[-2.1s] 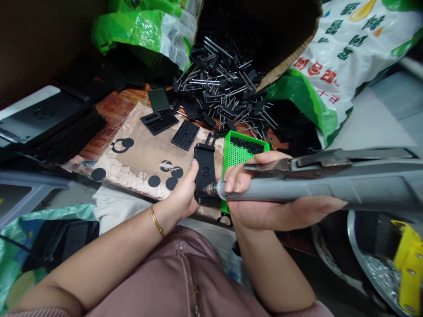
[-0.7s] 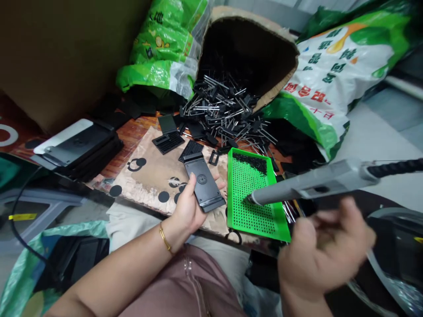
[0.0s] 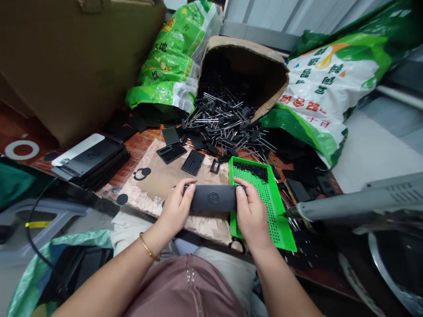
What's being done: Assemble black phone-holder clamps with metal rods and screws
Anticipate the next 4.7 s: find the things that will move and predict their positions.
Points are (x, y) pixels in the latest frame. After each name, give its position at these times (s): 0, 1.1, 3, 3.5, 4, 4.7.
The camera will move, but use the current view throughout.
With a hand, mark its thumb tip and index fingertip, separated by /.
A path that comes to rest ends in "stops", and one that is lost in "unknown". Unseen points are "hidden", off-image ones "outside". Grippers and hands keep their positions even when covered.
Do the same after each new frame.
assembled black phone-holder clamp: (214, 197) (212, 197) (103, 151) (84, 161) stops

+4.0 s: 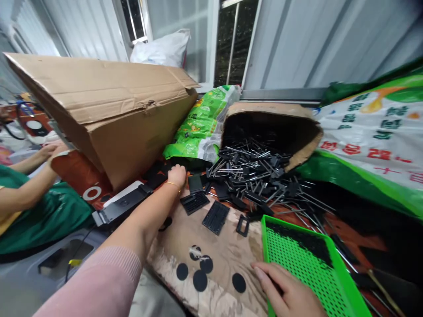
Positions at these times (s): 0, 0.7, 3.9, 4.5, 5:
black grooved base plate: hidden (198, 236) (214, 259) (211, 286) (187, 289)
left hand: (188, 175)/(185, 170) (192, 261)/(196, 263) (202, 264)/(213, 254) (219, 302)/(214, 299) (188, 261)/(203, 281)

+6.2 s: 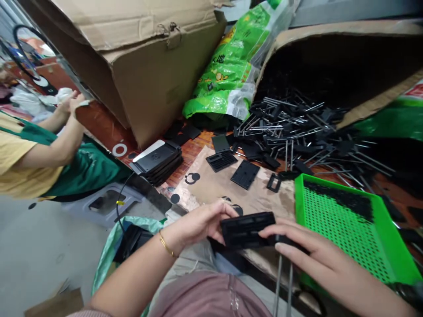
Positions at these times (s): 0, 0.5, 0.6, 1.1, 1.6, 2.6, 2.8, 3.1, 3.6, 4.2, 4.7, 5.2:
black grooved base plate: (248, 231) (231, 224) (232, 225) (235, 236) (238, 238) (240, 245) (241, 246) (241, 247) (238, 249) (237, 251) stops
black clamp jaw with two metal rods: (284, 260) (277, 235) (264, 228) (251, 220) (249, 223) (250, 228) (249, 230) (246, 229) (243, 228) stops
left hand: (230, 208)/(241, 221) (228, 202)/(249, 221) (227, 203)/(251, 223) (233, 210)/(256, 235) (236, 213)/(258, 236) (252, 221)/(268, 247) (265, 232)/(268, 251) (261, 243)/(266, 249) (269, 242)/(264, 249) (267, 239)/(263, 251) (261, 233)/(264, 258) (259, 240)/(263, 255)
right hand: (272, 241)/(258, 235) (280, 221)/(267, 202) (272, 220)/(263, 196) (262, 213)/(251, 208) (258, 214)/(247, 209) (258, 217)/(246, 210) (258, 219)/(245, 210) (253, 219)/(242, 214) (248, 219)/(241, 220) (254, 221)/(238, 207) stops

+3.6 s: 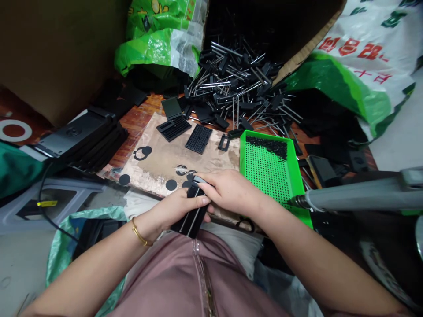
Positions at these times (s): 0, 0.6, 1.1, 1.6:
left hand: (214, 199)/(212, 205) (212, 197)/(211, 206) (208, 193)/(212, 212) (206, 199)/(211, 210)
right hand: (199, 184)/(194, 185) (202, 184)/(190, 175) stops

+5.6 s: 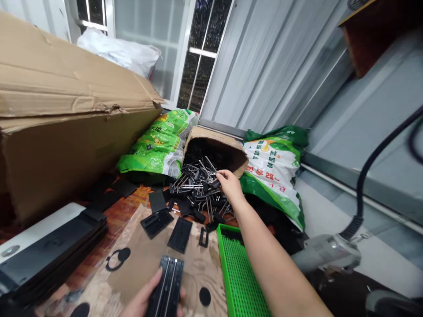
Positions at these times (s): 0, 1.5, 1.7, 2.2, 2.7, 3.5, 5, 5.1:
black grooved base plate: (167, 287) outside outside outside outside outside outside outside
black clamp jaw with two metal rods: (163, 308) outside outside outside outside outside outside outside
black clamp jaw with two metal rods: (213, 171) (186, 294) (185, 295) (183, 301) (182, 309) (175, 307) hidden outside
left hand: (166, 265)/(184, 291) (170, 294)/(193, 310) (171, 295)/(194, 309) (172, 300)/outside (188, 310)/outside outside outside outside
right hand: (215, 174)/(214, 174) (191, 278)/(182, 273) (190, 279)/(180, 275) (188, 283)/(178, 279) (186, 293)/(175, 289) (178, 297)/(167, 285) unknown

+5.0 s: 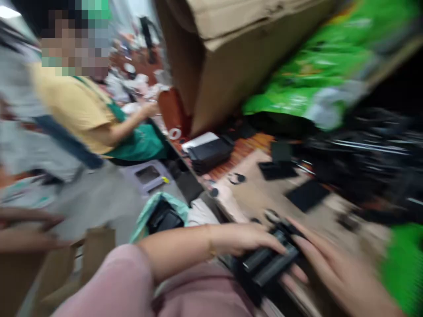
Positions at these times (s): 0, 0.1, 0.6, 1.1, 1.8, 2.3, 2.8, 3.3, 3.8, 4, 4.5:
black grooved base plate: (272, 255) (265, 254) (273, 256) (275, 258) (268, 253) (276, 219) (311, 251) (297, 271) (299, 274) (293, 271) (288, 269)
black clamp jaw with two metal rods: (256, 277) (251, 271) (256, 271) (261, 275) (254, 270) (291, 249) (277, 245) (273, 282) (277, 286) (272, 283) (267, 281)
black clamp jaw with two metal rods: hidden (280, 233) (288, 236) (289, 237) (290, 233) (265, 194) (368, 260) (331, 262) (328, 262) (322, 259) (317, 257)
left hand: (295, 260)/(305, 275) (292, 247)/(307, 260) (305, 242)/(306, 267) (304, 243)/(309, 267) (311, 261)/(295, 257) (263, 194)/(291, 204) (265, 194)/(316, 229) (327, 260)/(336, 289) (345, 279)/(334, 287) (341, 277)/(328, 282) (332, 277)/(321, 278)

